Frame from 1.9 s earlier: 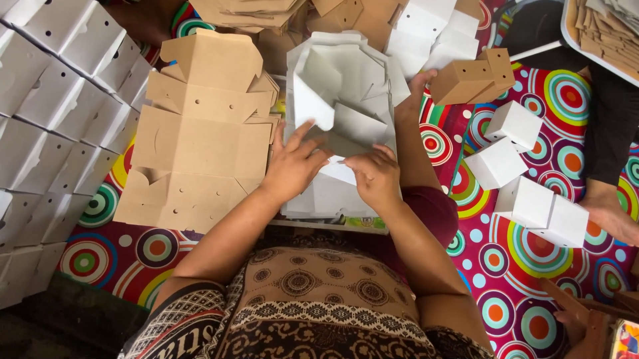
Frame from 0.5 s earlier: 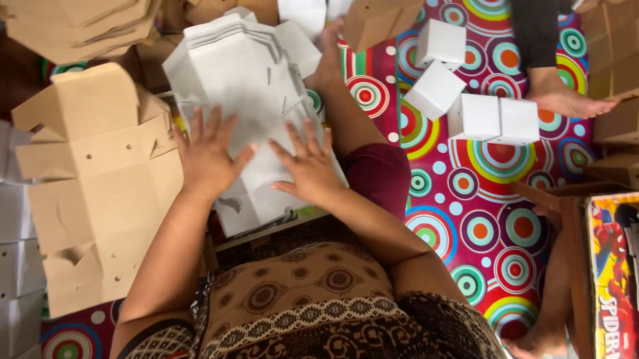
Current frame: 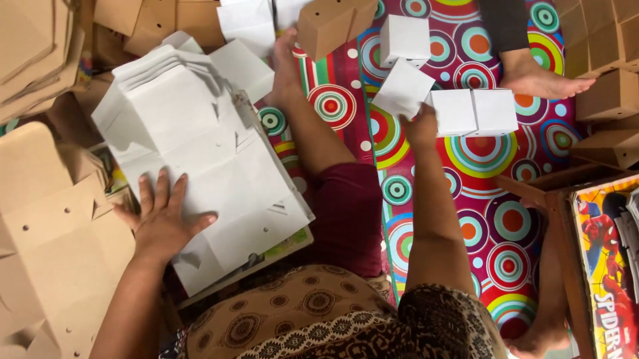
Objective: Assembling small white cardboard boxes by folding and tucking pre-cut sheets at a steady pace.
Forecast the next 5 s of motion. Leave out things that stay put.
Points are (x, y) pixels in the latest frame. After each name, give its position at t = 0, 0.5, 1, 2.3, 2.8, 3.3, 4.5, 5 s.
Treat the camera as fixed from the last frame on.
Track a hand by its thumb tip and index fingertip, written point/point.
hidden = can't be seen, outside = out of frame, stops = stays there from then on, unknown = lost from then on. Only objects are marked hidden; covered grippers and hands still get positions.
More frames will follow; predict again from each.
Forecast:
white cardboard box: (208, 175) (71, 352) stops
white cardboard box: (453, 112) (457, 127) (448, 133) (198, 144) (187, 160) (166, 177) (191, 168) (196, 177)
left hand: (212, 214)/(183, 178) (208, 220)/(177, 179) (243, 217)/(201, 157) (180, 181)/(175, 190) (188, 185)/(194, 197) (191, 188)/(187, 197) (214, 196)/(214, 193) (215, 187)/(222, 190)
right hand: (395, 120)/(417, 105) (440, 129)/(447, 137) (462, 147)/(461, 150) (255, 181)/(256, 183) (218, 191)/(219, 194) (224, 209)/(225, 212) (255, 213)/(244, 198) (253, 189)/(252, 191)

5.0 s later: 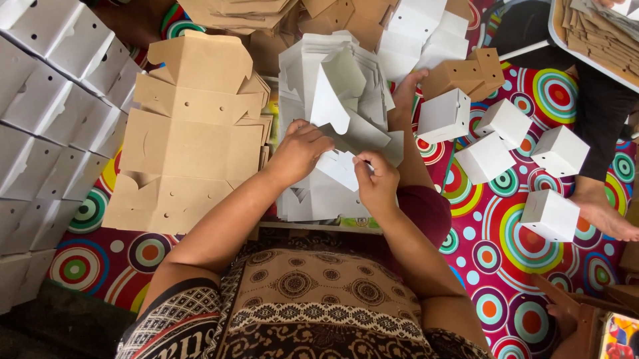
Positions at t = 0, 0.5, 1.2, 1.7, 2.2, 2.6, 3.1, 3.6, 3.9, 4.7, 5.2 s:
white cardboard box: (346, 125) (350, 132) (350, 131) (354, 129) (375, 129) (394, 124) (350, 85) stops
white cardboard box: (443, 116) (443, 116) (443, 116) (443, 116) (443, 116) (443, 116) (483, 99) (323, 127) (306, 141) (320, 152) (314, 143)
left hand: (326, 144)/(331, 149) (317, 127)/(319, 130) (266, 93)/(257, 87) (310, 150)/(310, 110) (332, 153)/(336, 119) (343, 184)/(339, 139) (348, 184)/(340, 131) (316, 172)/(289, 112) (284, 160)/(304, 141) (299, 149)/(297, 142) (288, 145)/(308, 144)
right hand: (355, 161)/(353, 163) (403, 161)/(403, 165) (293, 228)/(289, 215) (333, 223)/(349, 179) (331, 208)/(341, 179) (407, 145)/(421, 131) (444, 75)/(419, 78) (374, 161)/(337, 167) (342, 170)/(341, 157) (356, 171)/(350, 165) (350, 167)/(367, 139)

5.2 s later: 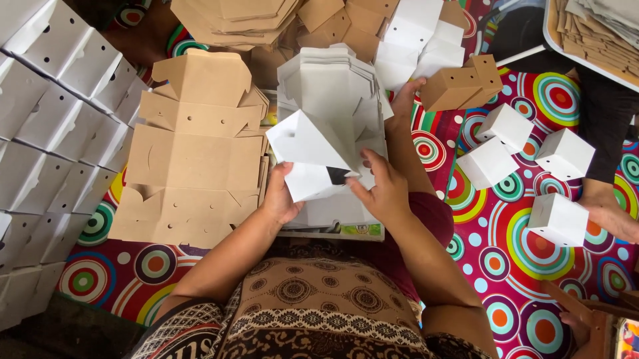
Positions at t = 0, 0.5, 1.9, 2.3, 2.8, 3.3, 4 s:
white cardboard box: (312, 157) (345, 181) (314, 125) (339, 126) (329, 131) (334, 133) (335, 139)
left hand: (288, 158)/(308, 156) (312, 183)/(305, 154) (297, 162)/(314, 143) (324, 170)/(333, 151) (315, 153)/(317, 154) (319, 146)/(319, 151) (287, 107)/(284, 96)
right hand: (349, 179)/(365, 150) (395, 154)/(404, 143) (343, 183)/(355, 155) (341, 160)/(341, 158) (357, 157)/(356, 160) (397, 147)/(398, 148) (316, 220)/(311, 218)

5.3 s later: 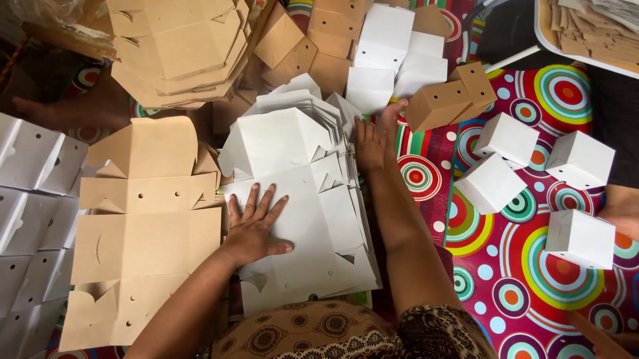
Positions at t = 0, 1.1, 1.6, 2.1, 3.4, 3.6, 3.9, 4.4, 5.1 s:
white cardboard box: (298, 204) outside stops
white cardboard box: (345, 113) (277, 234) (282, 219) (281, 214) (253, 194) (268, 200) (265, 206) (259, 207) (277, 177)
left hand: (295, 247)/(285, 197) (274, 250)/(242, 182) (290, 250)/(262, 208) (251, 217)/(256, 201) (239, 233)/(207, 205) (247, 231)/(233, 202) (245, 235)/(223, 203) (246, 253)/(205, 211) (295, 250)/(272, 231)
right hand: (391, 112)/(381, 112) (305, 250)/(307, 210) (324, 223)/(318, 210) (312, 239)/(318, 223) (327, 230)/(329, 228) (308, 232)/(311, 224) (306, 232)/(312, 234) (321, 247)/(324, 250) (292, 215)/(294, 217)

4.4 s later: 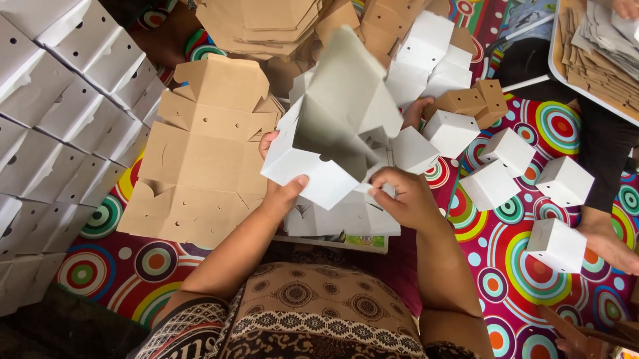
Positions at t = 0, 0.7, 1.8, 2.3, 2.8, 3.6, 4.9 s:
white cardboard box: (327, 140) (351, 116) (361, 150) (370, 144) (360, 152) (359, 147) (340, 107)
white cardboard box: (413, 152) (413, 152) (413, 152) (413, 152) (413, 152) (445, 141) (330, 153)
left hand: (308, 179)/(273, 135) (345, 190)/(337, 162) (353, 165)/(353, 162) (324, 127)/(327, 126) (300, 107)/(300, 92) (343, 212)/(346, 168) (329, 166)/(305, 129)
right hand: (375, 189)/(378, 192) (354, 155)/(355, 157) (417, 172)/(415, 175) (332, 225)/(331, 222) (392, 164)/(409, 158) (473, 156)/(464, 144) (345, 182)/(340, 173)

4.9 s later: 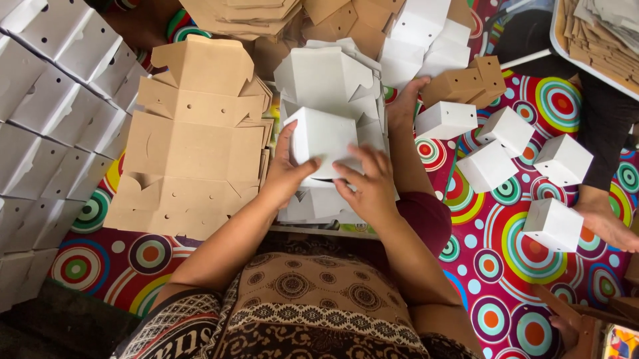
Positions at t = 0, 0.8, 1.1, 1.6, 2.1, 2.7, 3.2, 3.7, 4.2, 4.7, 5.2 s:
white cardboard box: (321, 145) (342, 170) (347, 189) (332, 136) (327, 137) (313, 133) (314, 110) (327, 116) (357, 155) (333, 141) (331, 151)
left hand: (323, 158)/(296, 120) (312, 186)/(307, 139) (292, 187)/(317, 156) (270, 141)/(306, 144) (278, 156)/(301, 142) (339, 187)/(271, 140) (315, 155)/(319, 141) (311, 135)/(311, 138) (295, 87)/(293, 80) (305, 99)/(299, 84) (338, 192)/(343, 155)
right hand: (339, 173)/(334, 165) (376, 144)/(380, 133) (374, 140)/(373, 144) (345, 173)/(353, 177) (338, 176)/(348, 178) (335, 174)/(343, 148) (342, 166)/(336, 161) (384, 162)/(385, 164) (347, 222)/(347, 225) (335, 192)/(329, 186) (457, 129)/(453, 98)

